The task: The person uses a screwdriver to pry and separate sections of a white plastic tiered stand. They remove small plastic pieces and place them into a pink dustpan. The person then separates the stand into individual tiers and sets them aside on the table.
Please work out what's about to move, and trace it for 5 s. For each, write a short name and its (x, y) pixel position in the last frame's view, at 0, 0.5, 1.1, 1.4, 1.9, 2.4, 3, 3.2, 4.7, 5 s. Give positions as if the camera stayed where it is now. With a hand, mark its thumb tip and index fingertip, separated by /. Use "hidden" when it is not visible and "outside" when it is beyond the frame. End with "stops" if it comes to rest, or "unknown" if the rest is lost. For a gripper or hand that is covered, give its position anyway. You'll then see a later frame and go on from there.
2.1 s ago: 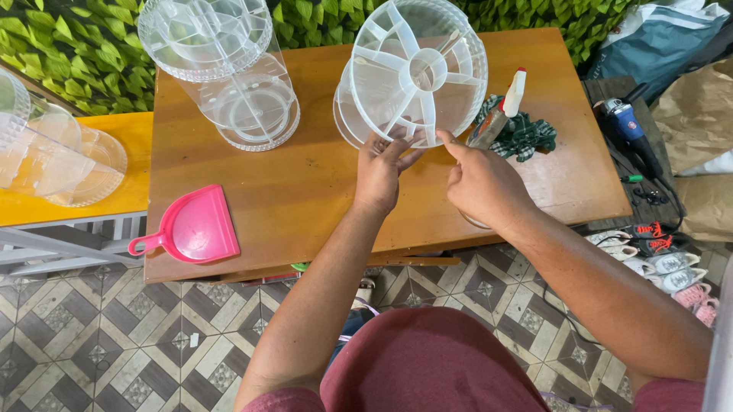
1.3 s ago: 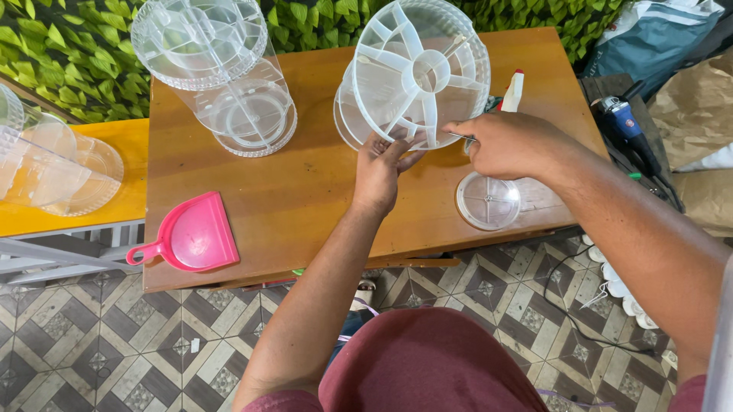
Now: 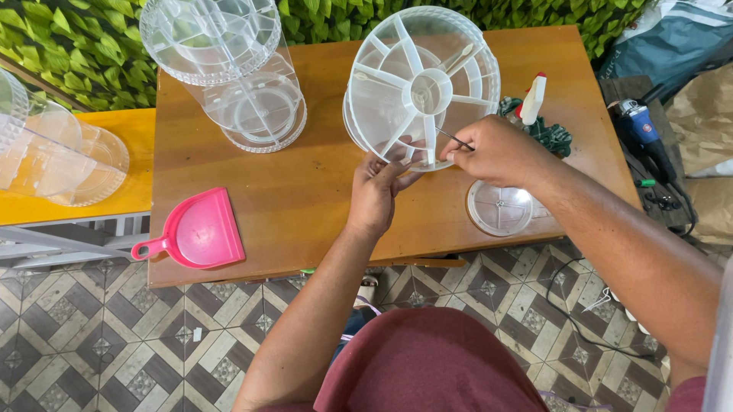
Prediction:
white plastic tiered stand: (419, 92) (424, 94) (425, 92) (411, 75) (392, 64) (396, 63) (410, 76) stops
yellow-handled screwdriver: (465, 144) (454, 138) (461, 130) (482, 97) (522, 120) (466, 174) (400, 176) (362, 180) (222, 248) (235, 248)
left hand: (403, 162)/(408, 139) (413, 165)/(416, 143) (415, 160)/(417, 139) (400, 136)/(406, 117) (381, 96)/(391, 87) (385, 94)/(396, 86) (355, 123)/(367, 122) (306, 159)/(317, 150) (197, 286)/(199, 277) (205, 274)/(207, 263)
right hand: (453, 156)/(447, 161) (448, 163)/(466, 165) (457, 160)/(482, 156) (463, 118)/(470, 121) (501, 109)/(505, 112) (455, 184)/(460, 188) (386, 185)/(392, 189) (349, 190)/(354, 193) (199, 257)/(206, 258) (215, 249)/(219, 254)

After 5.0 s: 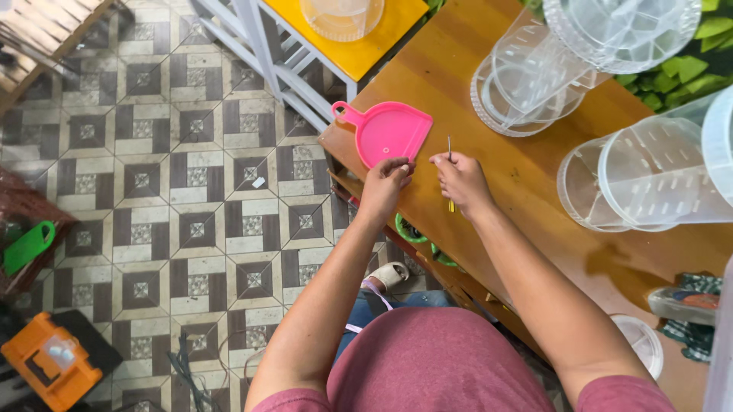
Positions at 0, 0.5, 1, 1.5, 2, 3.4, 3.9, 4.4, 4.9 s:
white plastic tiered stand: (659, 166) (659, 166) (659, 166) (662, 159) (655, 173) (655, 202) stops
yellow-handled screwdriver: (450, 174) (581, 193) outside outside outside outside outside outside outside
left hand: (405, 168)/(408, 160) (538, 149)/(542, 143) outside outside outside outside outside outside outside
right hand: (437, 160)/(432, 165) (578, 171)/(564, 168) outside outside outside outside outside outside outside

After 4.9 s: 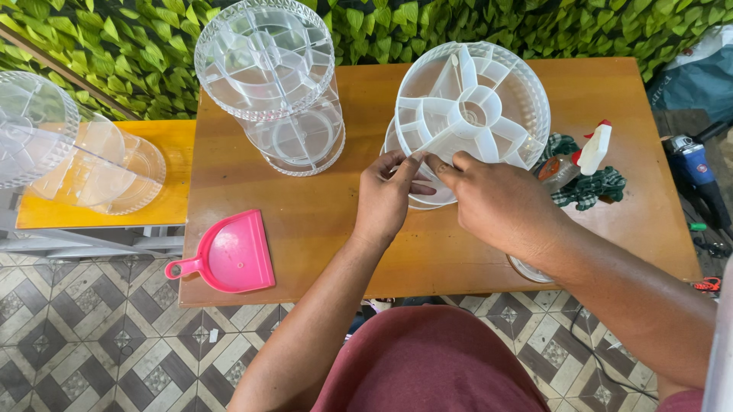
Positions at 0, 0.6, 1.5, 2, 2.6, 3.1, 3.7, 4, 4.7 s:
left hand: (418, 157)/(421, 163) (418, 157)/(424, 164) (417, 156)/(422, 164) (416, 149)/(423, 159) (410, 147)/(420, 155) (410, 141)/(420, 149) (416, 157)/(423, 165) (414, 164)/(421, 172) (412, 163)/(421, 171)
right hand: (472, 196)/(439, 158) (479, 193)/(450, 150) (478, 191)/(441, 147) (476, 192)/(433, 151) (473, 190)/(434, 149) (466, 182)/(433, 141) (485, 179)/(464, 162) (478, 188)/(451, 174) (480, 183)/(449, 162)

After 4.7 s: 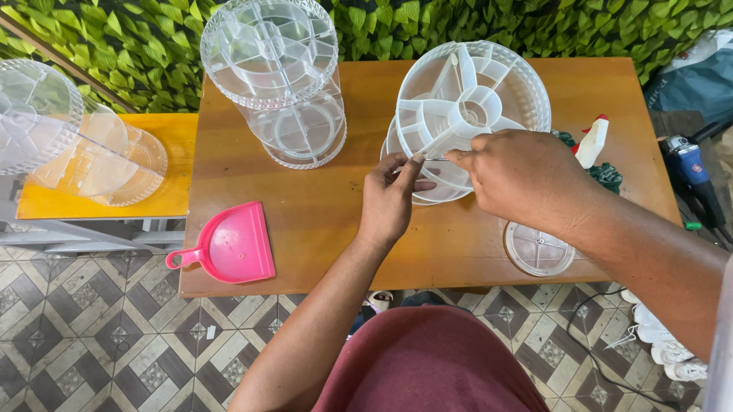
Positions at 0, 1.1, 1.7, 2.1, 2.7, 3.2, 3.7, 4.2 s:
white plastic tiered stand: (465, 119) (479, 125) stops
yellow-handled screwdriver: (444, 160) (435, 110) (450, 97) (455, 90) (475, 101) (488, 118) stops
right hand: (484, 176)/(453, 156) (440, 141)/(452, 146) (427, 156)/(449, 140) (440, 157)/(461, 137) (436, 150)/(462, 135) (441, 156)/(474, 146) (437, 155)/(475, 148) (438, 151)/(475, 146)

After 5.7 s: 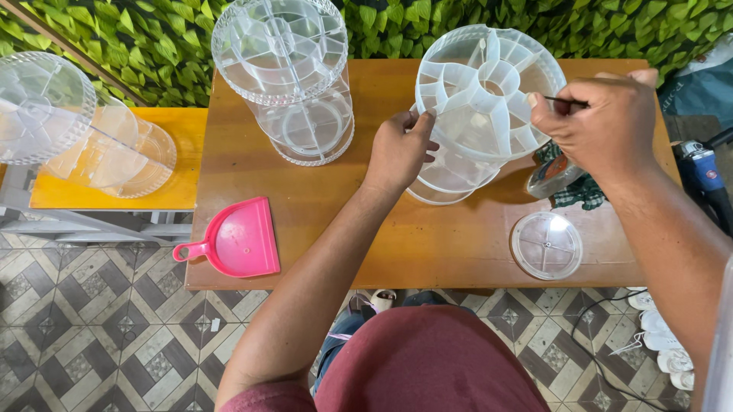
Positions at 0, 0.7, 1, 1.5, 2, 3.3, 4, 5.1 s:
yellow-handled screwdriver: (578, 104) (426, 135) (384, 129) (355, 165) (270, 214) (247, 230) (263, 202) (510, 155)
small plastic ring: (530, 97) (394, 139) (337, 156) (250, 203) (218, 255) hidden hidden (253, 257)
left hand: (432, 113)/(428, 121) (392, 149)/(397, 143) (336, 160)/(346, 160) (249, 202)/(262, 201) (220, 252)/(229, 252) (229, 250)/(230, 258) (209, 242)/(193, 246) (387, 155)/(370, 128)
right hand: (538, 109)/(561, 124) (400, 144)/(443, 157) (387, 128)/(386, 150) (345, 139)/(341, 160) (270, 212)/(273, 229) (249, 229)/(253, 243) (252, 210)/(261, 215) (506, 144)/(491, 133)

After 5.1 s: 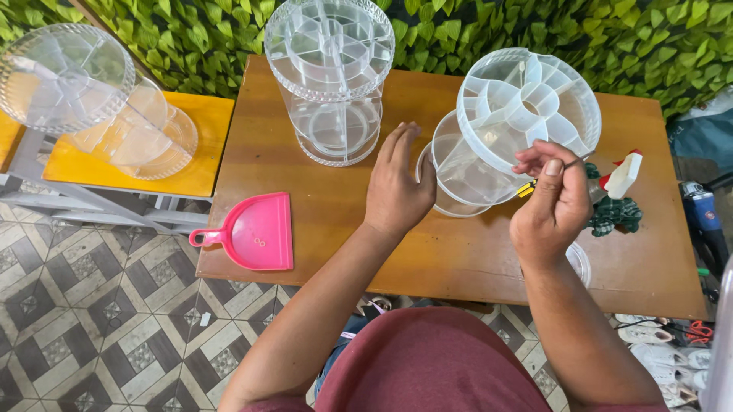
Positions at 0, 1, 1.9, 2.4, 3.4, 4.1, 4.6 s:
white plastic tiered stand: (510, 132) (510, 132) (519, 153) (498, 188) (486, 184) (486, 169) (486, 166)
yellow-handled screwdriver: (555, 173) (664, 178) (585, 213) (569, 241) (584, 229) (560, 81) (553, 90)
clear tiered stand with faceted rim: (332, 76) (336, 88) (339, 81) (377, 79) (464, 76) (466, 62) (481, 66)
left hand: (424, 160)/(412, 131) (320, 158)/(316, 154) (328, 151)/(321, 148) (356, 144)/(343, 140) (418, 128)/(403, 122) (469, 129)/(443, 98) (464, 136)/(439, 102)
right hand: (553, 162)/(538, 150) (661, 162)/(646, 160) (601, 154)/(581, 163) (583, 182)/(553, 176) (588, 164)/(557, 183) (528, 44)/(527, 55) (541, 34)/(539, 55)

